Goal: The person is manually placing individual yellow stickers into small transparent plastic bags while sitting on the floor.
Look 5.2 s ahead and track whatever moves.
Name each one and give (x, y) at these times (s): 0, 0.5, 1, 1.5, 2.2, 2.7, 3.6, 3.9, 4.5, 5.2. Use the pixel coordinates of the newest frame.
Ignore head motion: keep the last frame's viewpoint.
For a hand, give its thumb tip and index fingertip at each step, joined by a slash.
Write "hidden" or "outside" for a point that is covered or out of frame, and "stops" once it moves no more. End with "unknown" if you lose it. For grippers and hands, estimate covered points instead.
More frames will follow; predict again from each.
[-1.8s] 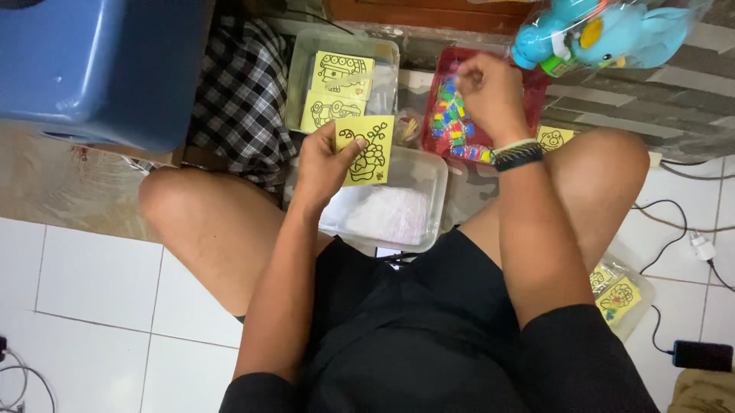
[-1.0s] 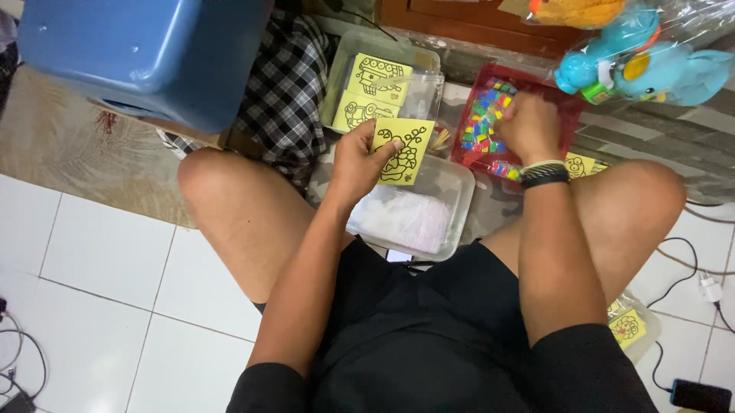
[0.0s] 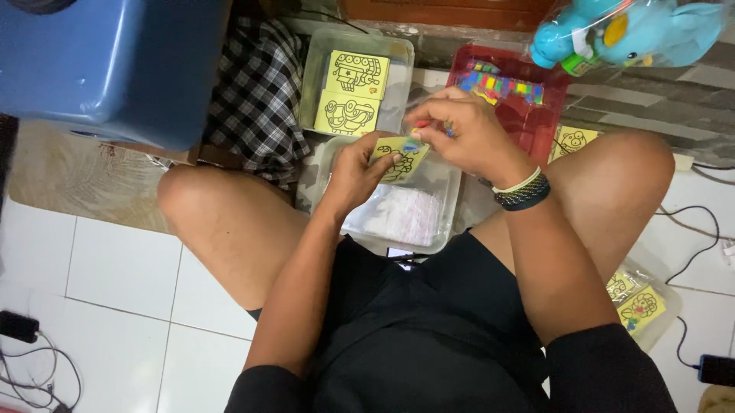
yellow flower picture card: (397, 159) (393, 151) (399, 150) (362, 118) (361, 120) (364, 121) (401, 150) (403, 148) (396, 142) (394, 145)
small clear plastic bag: (401, 150) (396, 140) (399, 136) (354, 100) (354, 101) (358, 101) (405, 139) (406, 135) (397, 124) (396, 126)
strip of multicolored packets: (417, 137) (411, 162) (421, 168) (389, 126) (389, 128) (391, 129) (407, 161) (411, 160) (414, 153) (408, 160)
left hand: (396, 160)/(396, 145) (392, 151)/(391, 132) (391, 147)/(386, 130) (351, 121)/(347, 113) (349, 126)/(347, 119) (353, 126)/(351, 117) (387, 153)/(386, 141) (389, 152)/(390, 141) (385, 144)/(386, 131) (373, 130)/(350, 90)
right hand: (421, 134)/(411, 117) (424, 128)/(425, 92) (416, 107)/(417, 112) (420, 124)/(417, 121) (433, 147)/(427, 146) (425, 119)/(426, 121) (434, 113)/(432, 111) (430, 114)/(427, 108) (422, 111)/(429, 66) (416, 101)/(418, 116)

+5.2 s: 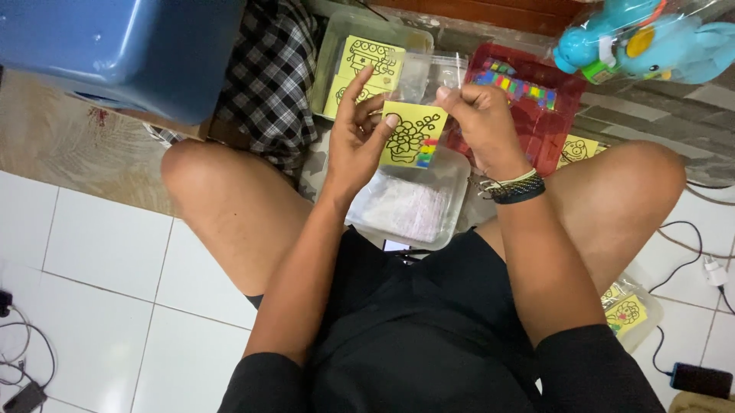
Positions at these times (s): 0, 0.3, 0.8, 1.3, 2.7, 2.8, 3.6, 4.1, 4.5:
yellow flower picture card: (412, 135) (408, 141) (400, 137) (399, 138) (441, 87) (474, 73) (730, 388) (611, 303) (625, 316)
small clear plastic bag: (417, 116) (414, 123) (401, 132) (399, 137) (441, 87) (474, 73) (730, 388) (611, 303) (625, 316)
strip of multicolored packets: (426, 153) (425, 157) (418, 152) (419, 147) (475, 105) (507, 97) outside hidden hidden
left hand: (393, 118)/(374, 74) (404, 125)/(409, 103) (390, 121)/(392, 95) (386, 119)/(385, 112) (395, 125)/(395, 112) (400, 134)/(400, 120) (389, 183)/(393, 170) (388, 188)/(389, 181) (380, 192)/(387, 183)
right hand: (440, 92)/(439, 107) (438, 91)/(433, 100) (421, 121)/(417, 96) (424, 117)/(428, 113) (474, 87)/(479, 83) (506, 79)/(512, 73) outside (640, 330)/(651, 333) (614, 320)/(630, 317)

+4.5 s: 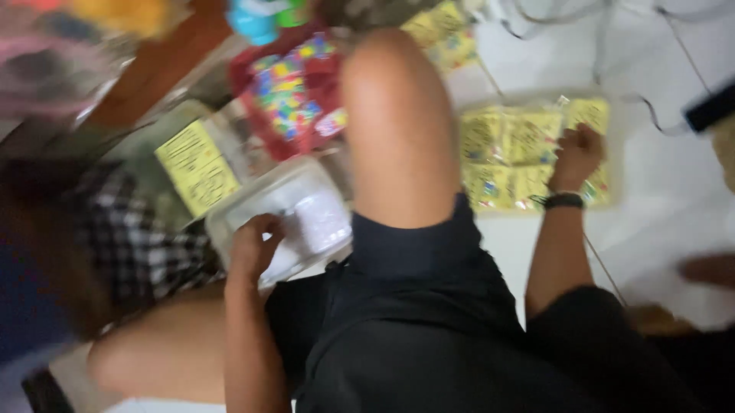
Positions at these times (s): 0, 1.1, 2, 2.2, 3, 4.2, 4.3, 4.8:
yellow flower picture card: (587, 118) (507, 165) stops
small clear plastic bag: (587, 118) (507, 165) stops
small clear plastic bag: hidden (211, 196) (147, 269) (124, 271) (117, 272) (88, 244) (86, 244) (93, 241)
left hand: (279, 237)/(278, 225) (214, 209)/(207, 198) (128, 250)/(113, 244) (116, 257)/(101, 251) (109, 261)/(98, 254) (95, 257)/(56, 248) (94, 258)/(56, 249) (98, 255)/(64, 245)
right hand: (567, 140)/(576, 125) (220, 206)/(223, 200) (189, 174)/(174, 169) (211, 191)/(192, 171) (209, 179)/(195, 166) (207, 168)/(192, 147) (211, 164)/(198, 142) (207, 165)/(202, 159)

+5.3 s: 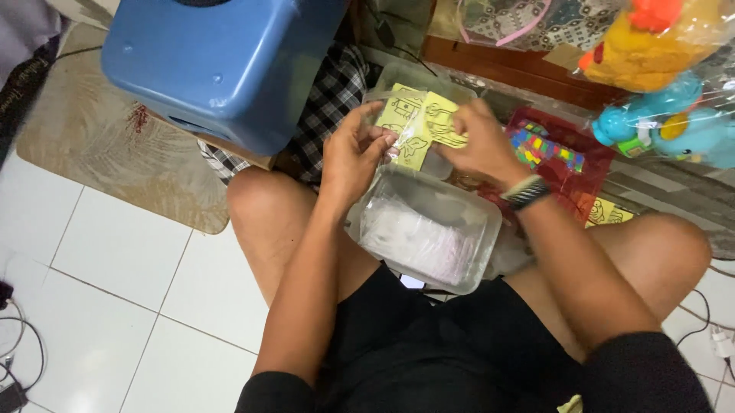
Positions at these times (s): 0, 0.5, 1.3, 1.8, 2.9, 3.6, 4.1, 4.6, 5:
yellow car picture card: (444, 120) (584, 135) (519, 151) (495, 161) (460, 214) (447, 184) (448, 185) (460, 189) (475, 197)
small clear plastic bag: (399, 132) (464, 175) (474, 191) (471, 193) (465, 207) (455, 168) (455, 168) (470, 178) (485, 187)
strip of multicolored packets: hidden hidden hidden hidden hidden hidden hidden (574, 157) (544, 169)
left hand: (390, 138)/(380, 105) (455, 187)/(453, 164) (468, 195)/(464, 172) (470, 195)/(468, 184) (471, 199)/(469, 172) (451, 185)/(443, 170) (449, 184)/(444, 167) (454, 193)/(456, 177) (468, 200)/(472, 186)
right hand: (442, 145)/(461, 131) (577, 159)/(618, 109) (516, 170)/(527, 152) (507, 181)/(536, 131) (488, 194)/(492, 189) (542, 193)/(542, 192) (538, 189)/(539, 195) (588, 156)/(594, 152) (550, 171)/(559, 162)

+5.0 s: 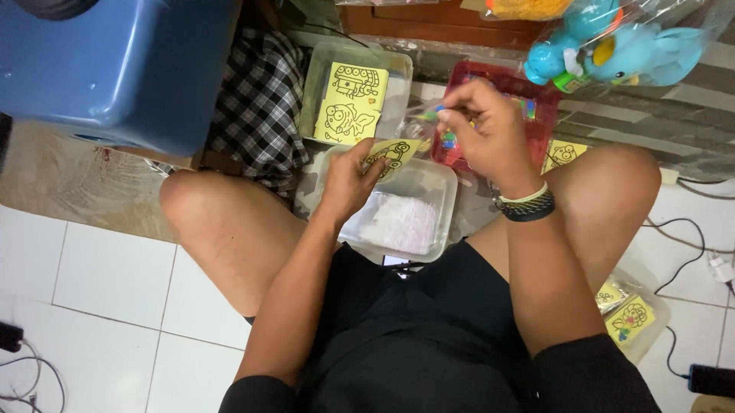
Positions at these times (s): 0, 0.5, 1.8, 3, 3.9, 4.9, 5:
yellow car picture card: (390, 158) (391, 161) (348, 135) (395, 157) (394, 154) (387, 145) (387, 149)
small clear plastic bag: (397, 147) (398, 147) (346, 115) (398, 147) (395, 145) (388, 128) (388, 132)
strip of multicolored packets: (434, 115) (412, 136) (364, 142) (394, 169) (404, 159) (396, 159) (396, 165)
left hand: (384, 163)/(384, 148) (390, 167)/(391, 149) (344, 133)/(341, 121) (383, 163)/(386, 149) (389, 157)/(386, 131) (369, 151)/(362, 127) (369, 150)/(343, 105)
right hand: (441, 116)/(445, 105) (418, 125)/(420, 120) (421, 155)/(412, 152) (419, 126)/(422, 116) (411, 126)/(410, 131) (403, 127)/(400, 103) (405, 126)/(402, 103)

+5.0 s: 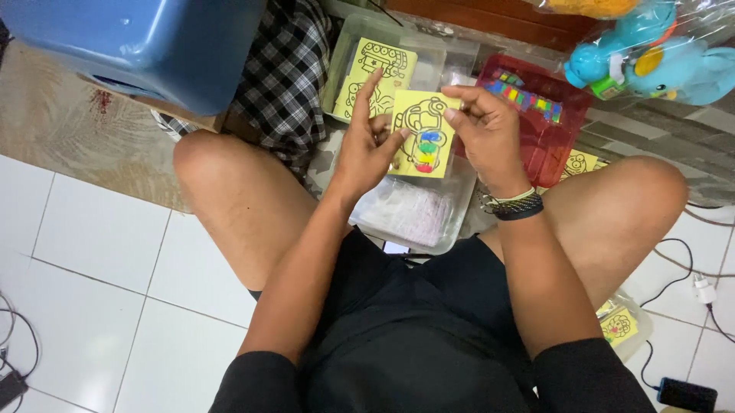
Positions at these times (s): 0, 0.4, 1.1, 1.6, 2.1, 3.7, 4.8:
yellow car picture card: (421, 134) (411, 142) (415, 146) (428, 122) outside hidden hidden
small clear plastic bag: (425, 116) (411, 140) (415, 146) (428, 122) outside hidden hidden
strip of multicolored packets: (428, 153) (414, 154) (423, 160) (442, 134) outside hidden hidden
yellow fish picture card: (361, 99) (361, 99) (361, 99) (361, 99) (361, 99) (361, 99) (362, 49)
left hand: (402, 133)/(382, 81) (405, 129)/(410, 111) (406, 133)/(404, 125) (407, 122)/(399, 140) (406, 190)/(411, 168) (392, 192)/(398, 169) (395, 171)/(397, 166)
right hand: (445, 113)/(445, 87) (432, 126)/(432, 109) (443, 111)/(445, 114) (448, 113)/(454, 113) outside (594, 49)/(609, 47) (392, 53)/(387, 39)

